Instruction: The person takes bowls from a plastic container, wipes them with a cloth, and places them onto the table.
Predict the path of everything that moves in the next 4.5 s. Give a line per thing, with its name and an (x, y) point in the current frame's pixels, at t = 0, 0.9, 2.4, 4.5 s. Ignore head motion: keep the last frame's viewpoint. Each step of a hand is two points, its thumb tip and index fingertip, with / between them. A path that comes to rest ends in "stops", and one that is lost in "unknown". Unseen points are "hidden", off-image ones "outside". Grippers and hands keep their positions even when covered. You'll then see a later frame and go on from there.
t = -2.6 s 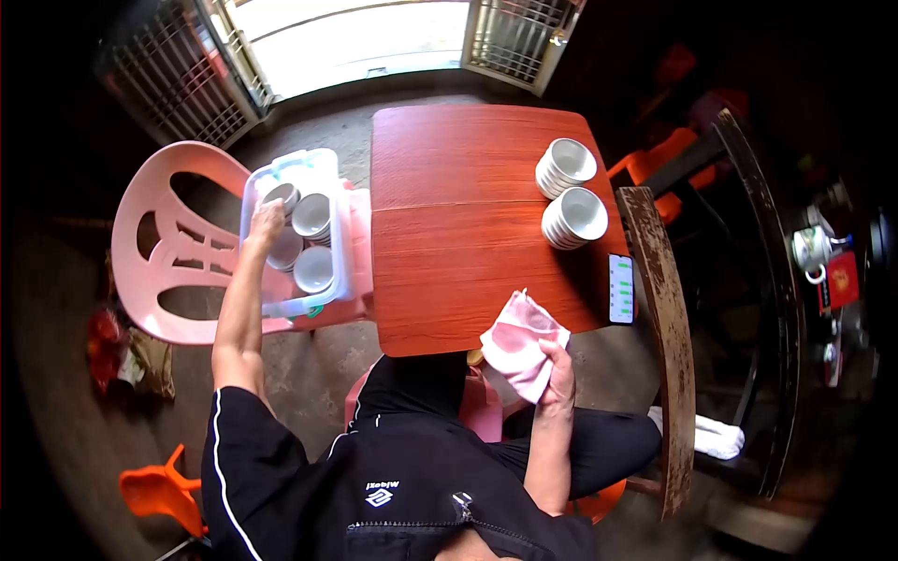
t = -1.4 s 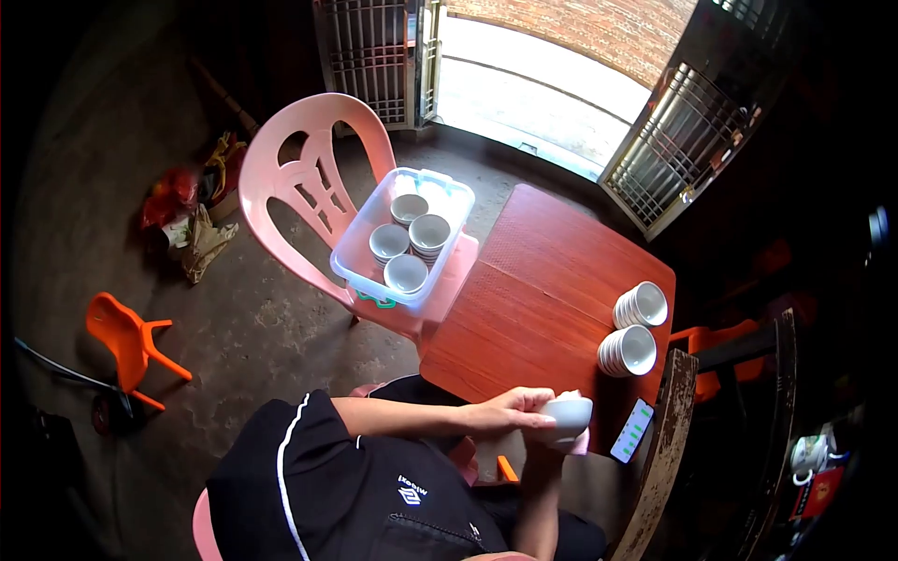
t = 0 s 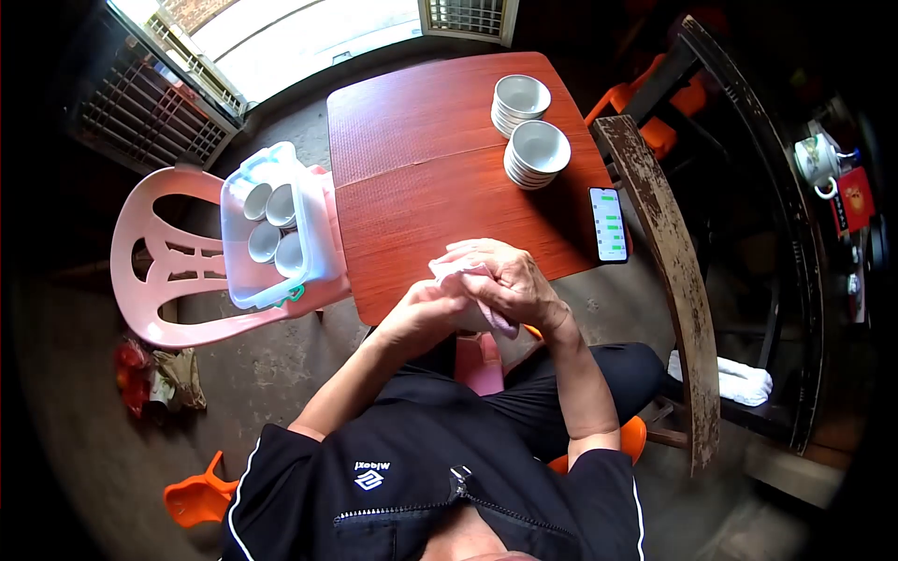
white ceramic bowl: (466, 297) (473, 329) (465, 308) (474, 314)
left hand: (462, 303)/(485, 292) (442, 311)/(463, 296) (464, 338)/(467, 323) (470, 343)/(481, 325)
right hand: (471, 276)/(450, 268) (468, 288)/(457, 278) (467, 290)/(468, 278) (472, 271)/(470, 271)

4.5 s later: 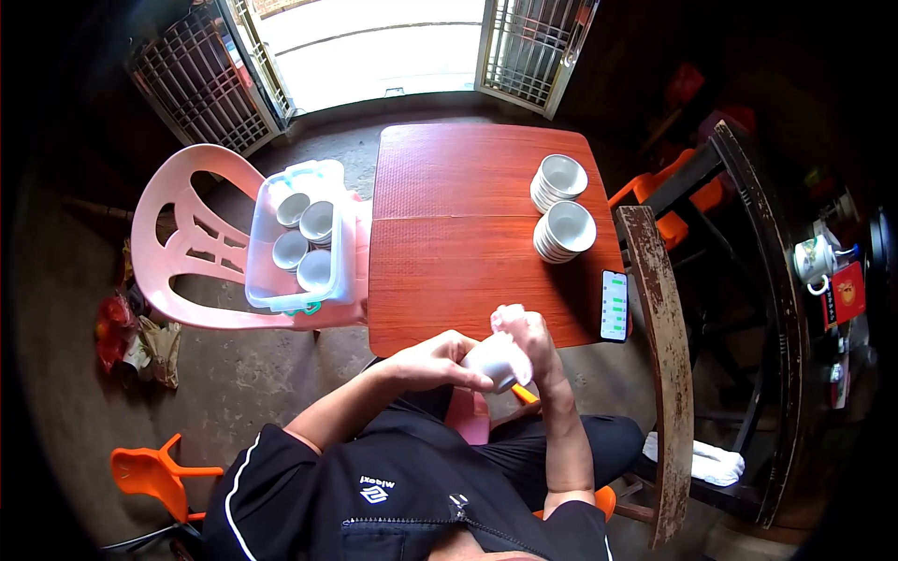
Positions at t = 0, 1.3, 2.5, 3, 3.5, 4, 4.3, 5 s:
pink cloth: (514, 345) (507, 334) (532, 339) (467, 340) (465, 346) (512, 333) (533, 320) (499, 303)
white ceramic bowl: (492, 363) (494, 357) (499, 328) (470, 345) (471, 349) (493, 349) (508, 330) (473, 311)
left hand: (486, 387)/(496, 374) (487, 374)/(500, 355) (485, 350)/(498, 335) (483, 357)/(490, 343) (475, 357)/(490, 347) (489, 358)/(502, 351) (504, 373)/(514, 358) (446, 294)/(477, 293)
right hand: (498, 325)/(495, 325) (501, 318)/(479, 309) (511, 318)/(502, 311) (465, 341)/(482, 320) (461, 349)/(461, 330) (501, 338)/(493, 307) (530, 294)/(516, 293) (479, 322)/(491, 293)

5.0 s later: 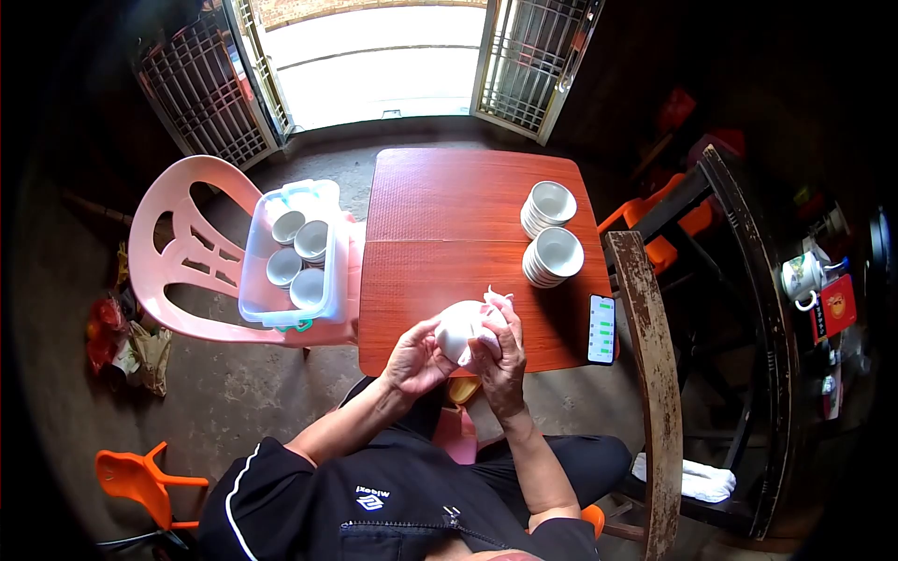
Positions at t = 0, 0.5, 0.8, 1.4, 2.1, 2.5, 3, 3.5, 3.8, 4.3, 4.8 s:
pink cloth: (487, 325) (490, 328) (462, 353) (509, 360) (475, 338) (460, 343) (471, 323) (471, 328) (455, 347) (465, 342) (433, 355)
white ceramic bowl: (462, 332) (454, 329) (462, 361) (492, 333) (458, 334) (450, 333) (440, 338) (443, 330) (447, 326) (455, 323) (445, 330)
left hand: (435, 316)/(465, 316) (436, 316)/(459, 311) (468, 368)/(480, 355) (474, 347)/(483, 320) (442, 321)/(464, 301) (441, 311)/(459, 303) (444, 311)/(456, 318) (439, 304)/(455, 303) (446, 310)/(456, 307) (453, 318)/(458, 292) (446, 295)/(465, 312)
right hand: (467, 343)/(479, 316) (484, 332)/(479, 324) (457, 349)/(459, 329) (520, 323)/(512, 307) (456, 352)/(456, 341) (443, 373)/(431, 346) (440, 365)/(427, 340) (436, 367)/(427, 347) (443, 363)/(437, 346) (449, 355)/(440, 350) (422, 377)/(421, 353)

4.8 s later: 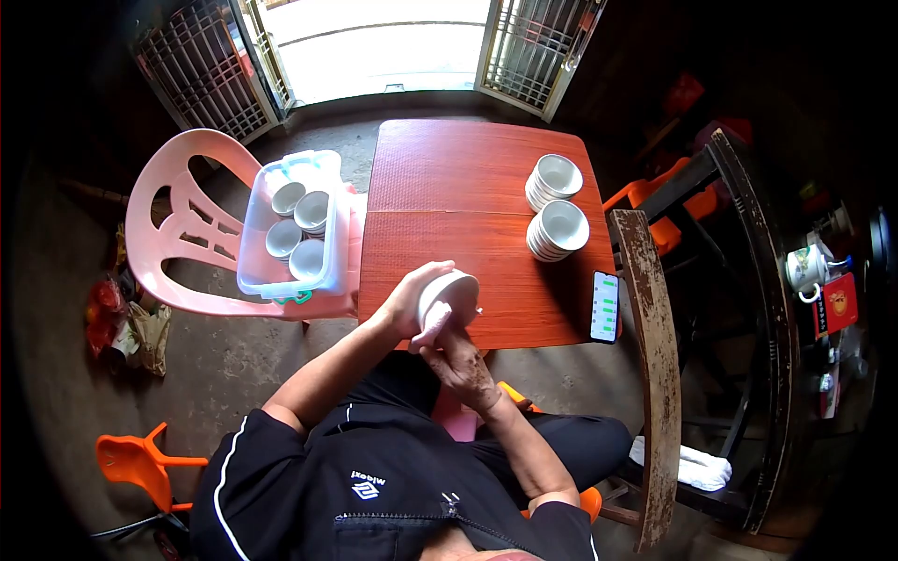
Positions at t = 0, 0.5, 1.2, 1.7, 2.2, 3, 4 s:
pink cloth: (435, 325) (486, 301) (453, 320) (485, 301) (491, 299) (454, 310) (495, 308)
white ceramic bowl: (448, 300) (464, 292) (462, 287) (482, 285) (474, 287) (467, 289) (480, 298)
left hand: (449, 263)/(469, 282) (462, 280)/(468, 263) (469, 259)/(476, 271) (476, 273)/(483, 268) (483, 293)/(484, 267) (456, 259)/(475, 259) (480, 287)/(487, 273)
right hand: (423, 349)/(423, 324) (479, 315)/(459, 306) (441, 330)/(443, 316) (476, 317)/(471, 313) (479, 312)/(470, 309) (445, 336)/(438, 321) (483, 313)/(479, 299)

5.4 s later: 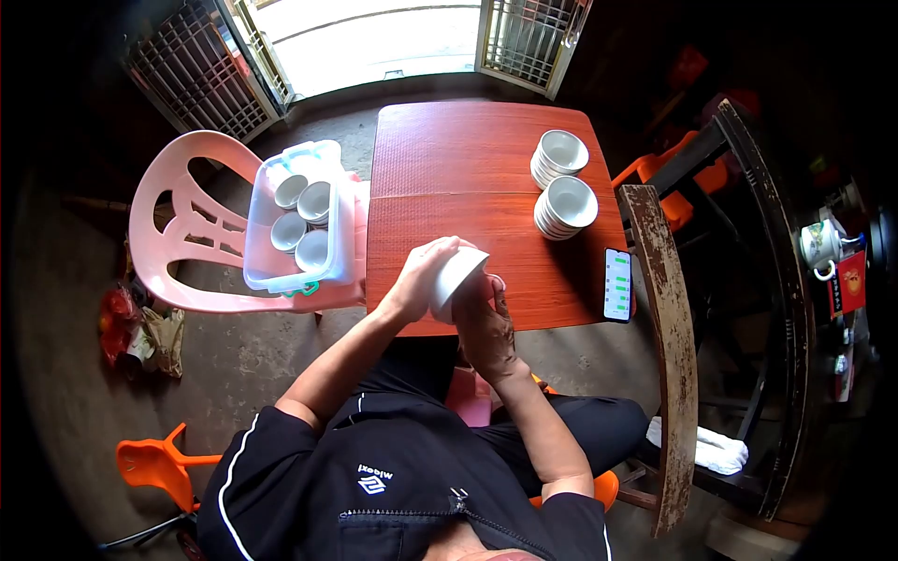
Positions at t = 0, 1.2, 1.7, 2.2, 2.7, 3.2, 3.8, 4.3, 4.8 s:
pink cloth: (485, 289) (465, 295) (455, 304) (448, 309) (467, 306) (478, 285) (522, 277) (470, 309) (518, 294)
white ceramic bowl: (457, 279) (472, 270) (459, 271) (453, 272) (469, 275) (464, 265) (486, 296) (473, 309) (495, 304)
left hand: (453, 242)/(473, 251) (466, 255)/(478, 250) (457, 243)/(473, 249) (449, 244)/(463, 254) (460, 241)/(482, 246) (461, 254)/(467, 247) (454, 270)/(480, 273) (477, 338)/(485, 327) (486, 331)/(502, 315)
right hand: (449, 320)/(454, 289) (454, 311)/(453, 293) (449, 314)/(444, 285) (437, 322)/(445, 286) (459, 311)/(456, 299) (458, 305)/(457, 287) (532, 273)/(514, 263) (469, 302)/(482, 285) (531, 284)/(495, 283)

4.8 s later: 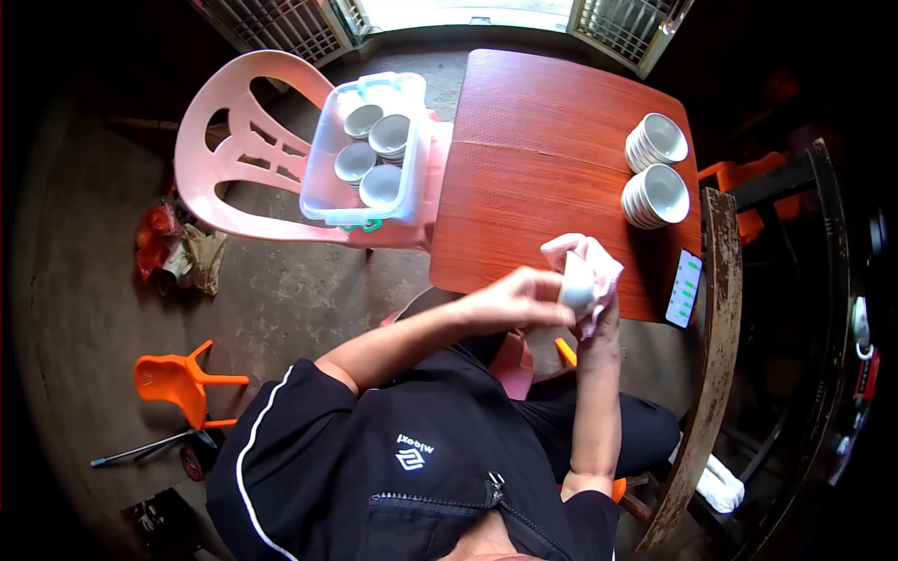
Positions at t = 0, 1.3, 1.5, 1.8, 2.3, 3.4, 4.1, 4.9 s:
pink cloth: (598, 278) (594, 271) (596, 270) (609, 267) (581, 263) (588, 261) (577, 296) (594, 313)
white ceramic bowl: (577, 285) (532, 208) stops
white ceramic bowl: (390, 133) (390, 133) (390, 133) (390, 133) (392, 133) (438, 204) (548, 312) (563, 317)
left hand: (567, 314)/(584, 300) (518, 248)/(537, 224) (509, 255)/(526, 231) (424, 185)/(428, 173) (398, 154)/(399, 155) (405, 200)/(416, 192) (540, 322)/(534, 318) (550, 321)/(536, 320)
right hand: (615, 271)/(575, 260) (641, 275)/(593, 238) (632, 270)/(598, 241) (625, 260)/(614, 233) (611, 277)/(628, 262) (573, 270)/(588, 248) (583, 279)/(562, 287) (608, 291)/(585, 282)

